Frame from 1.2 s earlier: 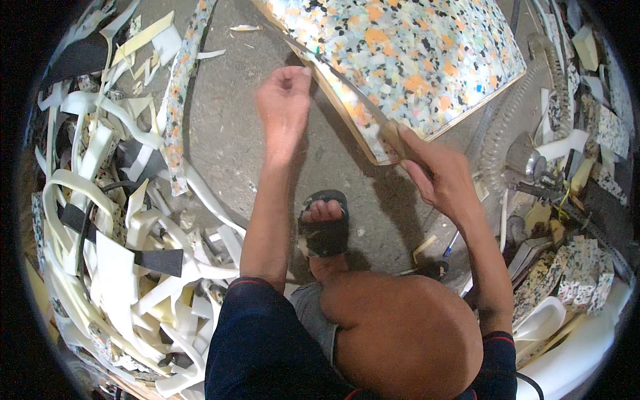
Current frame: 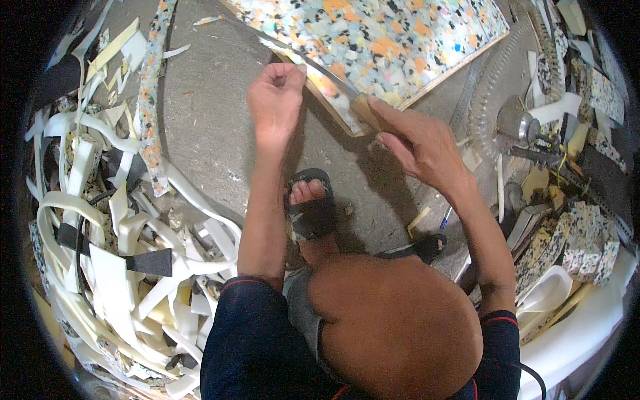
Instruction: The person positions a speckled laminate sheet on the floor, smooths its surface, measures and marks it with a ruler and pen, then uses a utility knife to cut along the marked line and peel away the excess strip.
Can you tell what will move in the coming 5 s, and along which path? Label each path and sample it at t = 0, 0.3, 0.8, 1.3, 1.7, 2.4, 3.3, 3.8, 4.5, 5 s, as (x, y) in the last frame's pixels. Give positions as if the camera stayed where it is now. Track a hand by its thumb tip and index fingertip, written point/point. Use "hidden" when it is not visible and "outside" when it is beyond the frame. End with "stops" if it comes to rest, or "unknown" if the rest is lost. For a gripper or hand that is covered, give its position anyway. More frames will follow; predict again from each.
long knife with wooden handle: (335, 80) (354, 98) (350, 97) (349, 99) (366, 118) (360, 120) (363, 133) (374, 133) (369, 140) (374, 147)
thin speckled foam trimming: (308, 70) (311, 76) (316, 80) (320, 84) (312, 81) (308, 86) (306, 93) (254, 87) (338, 140) (345, 145)
left hand: (301, 67)/(299, 71) (299, 70)/(298, 74) (304, 76)/(303, 78) (307, 80)/(307, 81) (303, 81)/(305, 83) (295, 82)/(296, 84) (288, 80)/(289, 83) (238, 99)/(236, 98) (352, 134)/(347, 130) (353, 134)/(350, 134)
right hand: (392, 143)/(380, 107) (408, 164)/(399, 129) (402, 162)/(393, 125) (398, 164)/(388, 126) (411, 183)/(405, 147) (411, 185)/(404, 151) (412, 193)/(405, 162) (428, 209)/(427, 180) (410, 200)/(407, 169) (413, 202)/(409, 174)

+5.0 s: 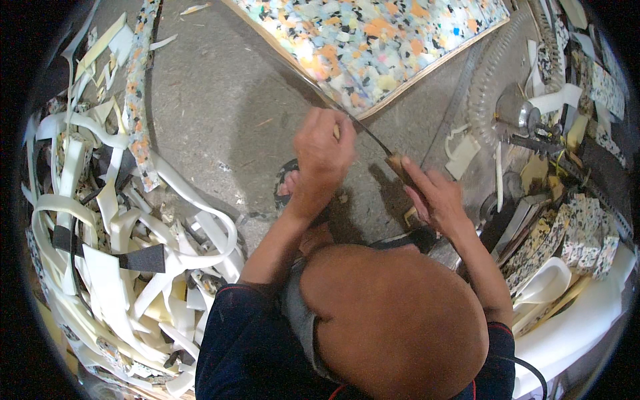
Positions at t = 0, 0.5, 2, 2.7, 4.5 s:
long knife with wooden handle: (368, 133) (410, 17) outside outside (293, 20)
thin speckled foam trimming: (337, 131) hidden (284, 83) hidden (219, 5)
left hand: (345, 120)/(342, 120) (252, 86)/(254, 81) (291, 79)/(295, 93) outside outside
right hand: (410, 191)/(405, 161) (447, 111)/(453, 85) outside outside (357, 94)/(341, 47)

